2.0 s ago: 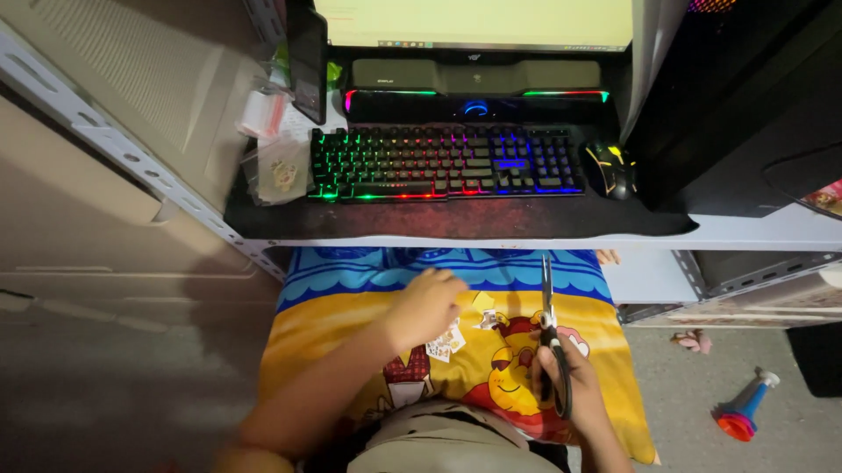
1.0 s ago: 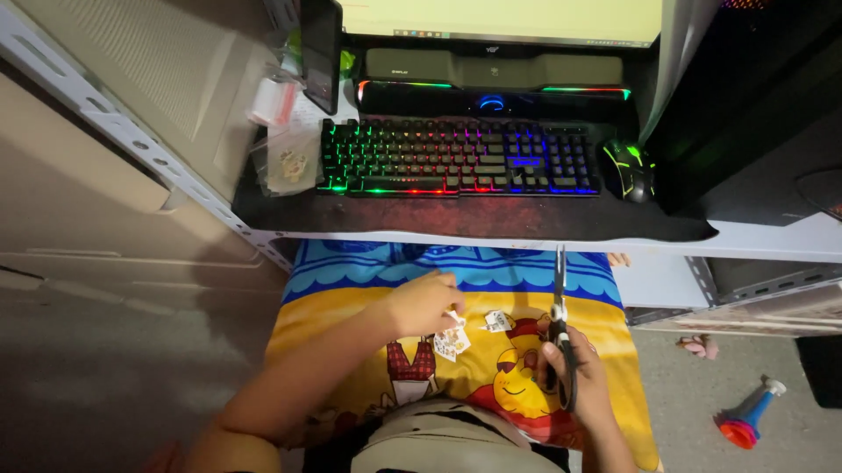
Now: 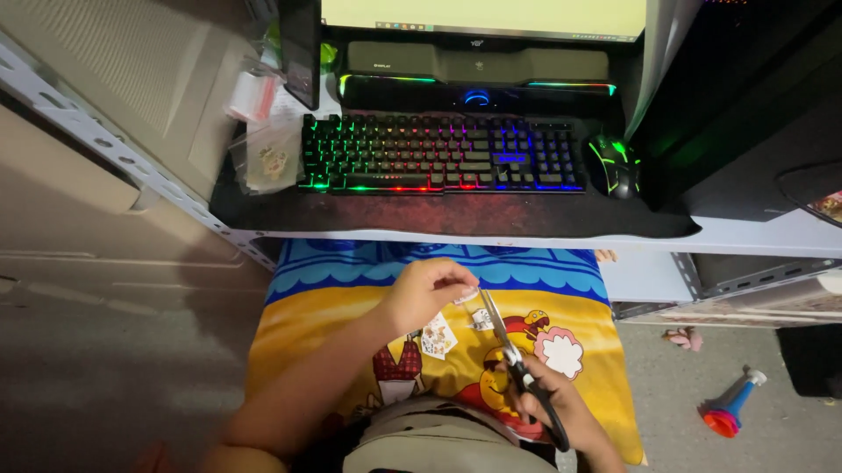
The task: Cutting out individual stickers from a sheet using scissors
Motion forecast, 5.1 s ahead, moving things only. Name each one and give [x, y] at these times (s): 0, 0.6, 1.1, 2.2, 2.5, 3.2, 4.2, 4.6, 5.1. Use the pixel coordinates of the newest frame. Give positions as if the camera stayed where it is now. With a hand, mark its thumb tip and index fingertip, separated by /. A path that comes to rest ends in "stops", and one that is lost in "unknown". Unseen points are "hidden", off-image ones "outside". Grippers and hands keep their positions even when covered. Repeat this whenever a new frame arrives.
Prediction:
black and white scissors: [514, 360] [503, 357] [498, 354] [496, 351] [507, 355] [502, 356] [513, 356] [522, 353] [521, 356]
small white sticker piece: [466, 296] [472, 299] [467, 298] [486, 310] [498, 314] hidden hidden hidden hidden
sticker strip with orange pictures: hidden hidden hidden hidden hidden hidden [461, 301] [460, 312] [487, 307]
left hand: [472, 289]/[478, 287] [471, 297]/[473, 284] [461, 303]/[463, 293] [482, 316]/[473, 307] [490, 316]/[489, 304] [433, 321]/[435, 307] [440, 299]/[442, 304] [444, 306]/[455, 303] [469, 297]/[466, 297]
right hand: [520, 394]/[495, 362] [508, 405]/[484, 369] [503, 403]/[481, 366] [507, 397]/[478, 365] [512, 392]/[486, 367] [504, 379]/[488, 383] [502, 397]/[515, 362] [524, 384]/[511, 373] [532, 403]/[499, 365]

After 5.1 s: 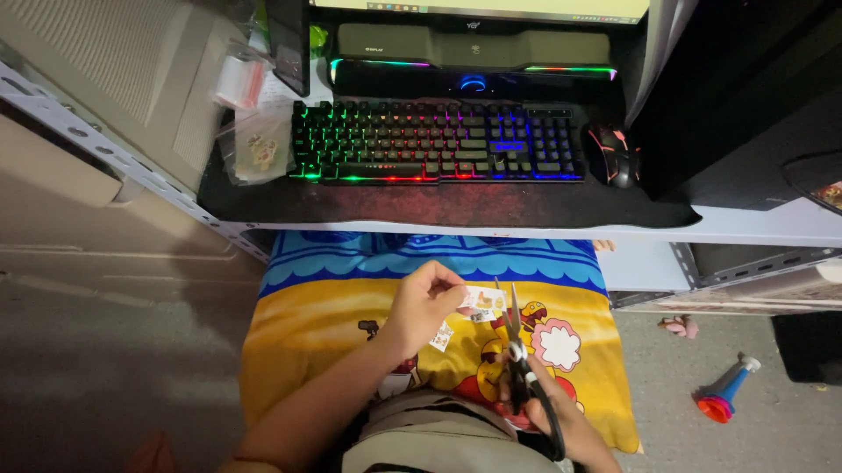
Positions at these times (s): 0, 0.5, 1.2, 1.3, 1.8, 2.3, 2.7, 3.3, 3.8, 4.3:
black and white scissors: [517, 349] [499, 338] [501, 339] [501, 340] [499, 342] [496, 345] stops
right hand: [528, 397]/[494, 358] [507, 392]/[476, 345] [506, 386]/[481, 350] [507, 384]/[480, 355] [502, 366]/[482, 366] [509, 381]/[475, 367] [493, 377]/[471, 357] [494, 379]/[475, 355] [492, 375]/[474, 359] [494, 372]/[476, 364]

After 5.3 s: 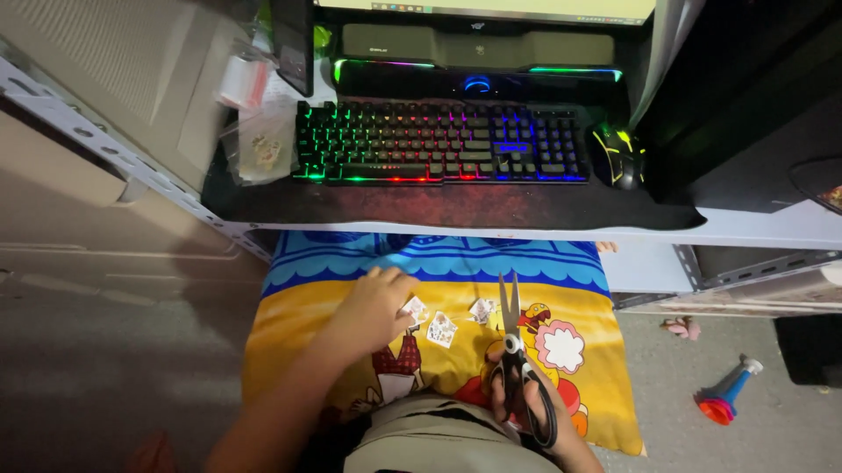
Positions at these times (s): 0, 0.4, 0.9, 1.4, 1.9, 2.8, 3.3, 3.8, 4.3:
black and white scissors: [513, 343] [502, 348] stops
sticker piece with green picture: [413, 311] [435, 298] [479, 309] [481, 309] [486, 307] [491, 310] stops
left hand: [412, 314]/[416, 286] [432, 300]/[433, 288] [475, 304]/[476, 299] [476, 305]/[478, 299] [480, 316]/[480, 298] [479, 315]/[485, 302] [480, 316]/[484, 302] [481, 320]/[490, 308] [479, 313]/[486, 304]
right hand: [530, 381]/[486, 358] [518, 398]/[480, 361] [517, 400]/[477, 358] [516, 406]/[477, 358] [514, 397]/[479, 357] [514, 394]/[477, 359] [511, 396]/[477, 359] [519, 399]/[481, 361] [514, 390]/[484, 361]

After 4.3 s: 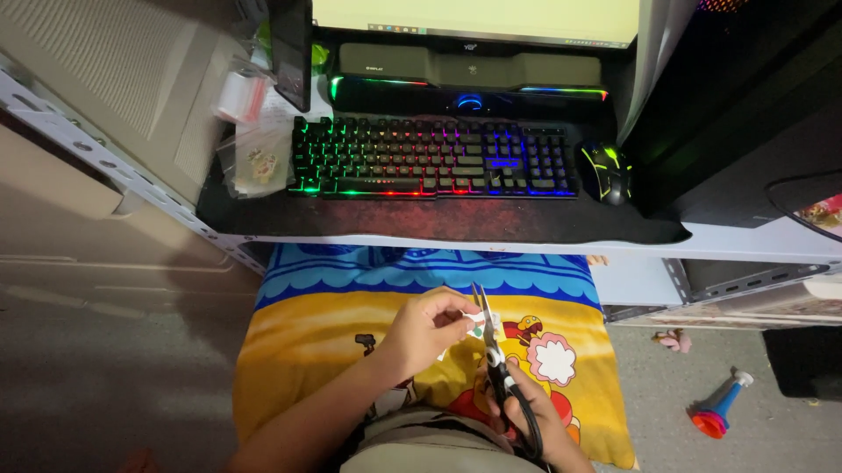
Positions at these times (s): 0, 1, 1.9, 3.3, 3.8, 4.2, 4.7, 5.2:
black and white scissors: [495, 355] [519, 348] [494, 351] [490, 349] [491, 354] [490, 355] [488, 353] [518, 340]
sticker piece with green picture: [482, 326] hidden hidden hidden hidden hidden hidden [437, 314]
left hand: [473, 324]/[480, 315] [481, 322]/[485, 315] [483, 313]/[477, 324] [480, 324]/[477, 336] [475, 320]/[473, 329] [475, 316]/[471, 329] [472, 314]/[468, 326] [436, 299]/[424, 318]
right hand: [508, 400]/[479, 372] [536, 380]/[499, 367] [508, 407]/[471, 360] [503, 402]/[472, 363] [506, 406]/[473, 368] [502, 402]/[472, 370] [498, 397]/[470, 367] [523, 379]/[496, 352]

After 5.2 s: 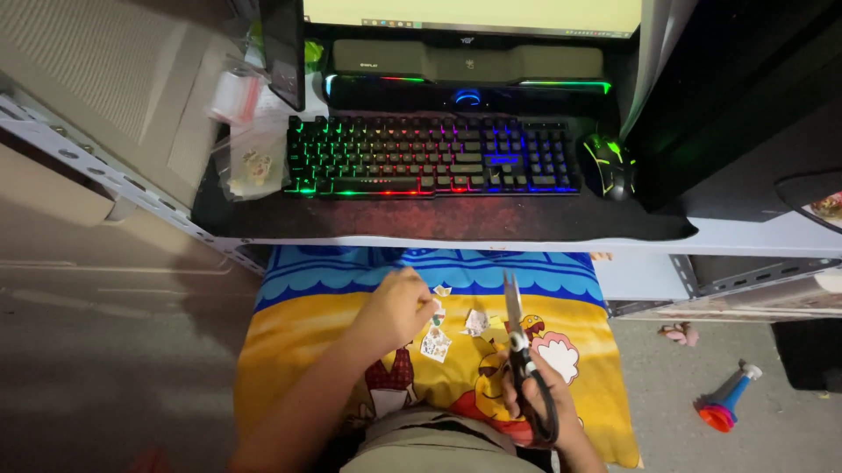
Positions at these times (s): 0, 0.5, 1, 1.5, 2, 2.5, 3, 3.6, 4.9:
black and white scissors: [518, 342] [524, 339] [523, 339] [524, 339] [525, 340] [539, 334] [536, 335] [528, 331] [530, 340]
sticker piece with green picture: [437, 315] [465, 329] [457, 332] stops
square sticker piece with black lettering: [435, 346] [435, 346] [435, 346] [442, 349] [435, 334] hidden hidden hidden [469, 330]
left hand: [435, 300]/[424, 320] [473, 323]/[473, 323] [447, 291]/[458, 292] [445, 358]/[454, 322] [442, 335]/[447, 316] [463, 319]/[484, 320] [491, 338]/[506, 336] [501, 333]/[501, 335] [462, 331]/[474, 310]
right hand: [524, 382]/[496, 354] [533, 374]/[500, 355] [535, 372]/[500, 356] [535, 372]/[501, 354] [543, 378]/[504, 359] [560, 369]/[515, 350] [557, 368]/[513, 349] [550, 357]/[508, 344] [554, 376]/[509, 357]

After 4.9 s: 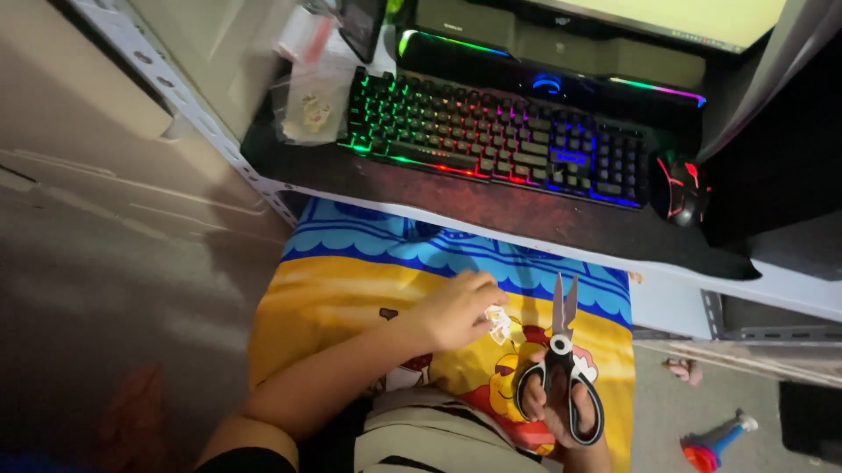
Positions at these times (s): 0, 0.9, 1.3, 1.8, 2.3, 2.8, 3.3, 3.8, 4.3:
black and white scissors: [560, 346] [564, 347] [563, 346] [560, 347] [542, 353] [539, 356] [536, 356] [511, 355] [512, 351]
square sticker piece with black lettering: [497, 322] hidden hidden [463, 324] [468, 337] [469, 334] [487, 314] [513, 312] [514, 314]
left hand: [489, 322]/[506, 303] [530, 318]/[514, 329] [508, 322]/[509, 328] [456, 315]/[457, 314] [463, 319]/[452, 329] [472, 333]/[461, 329] [476, 308]/[488, 294] [501, 306]/[502, 300] [505, 321]/[511, 304]
right hand: [579, 387]/[534, 358] [582, 386]/[538, 358] [580, 385]/[537, 360] [580, 390]/[535, 359] [550, 399]/[514, 363] [545, 405]/[510, 365] [542, 405]/[507, 366] [517, 427]/[479, 353] [524, 427]/[481, 370]

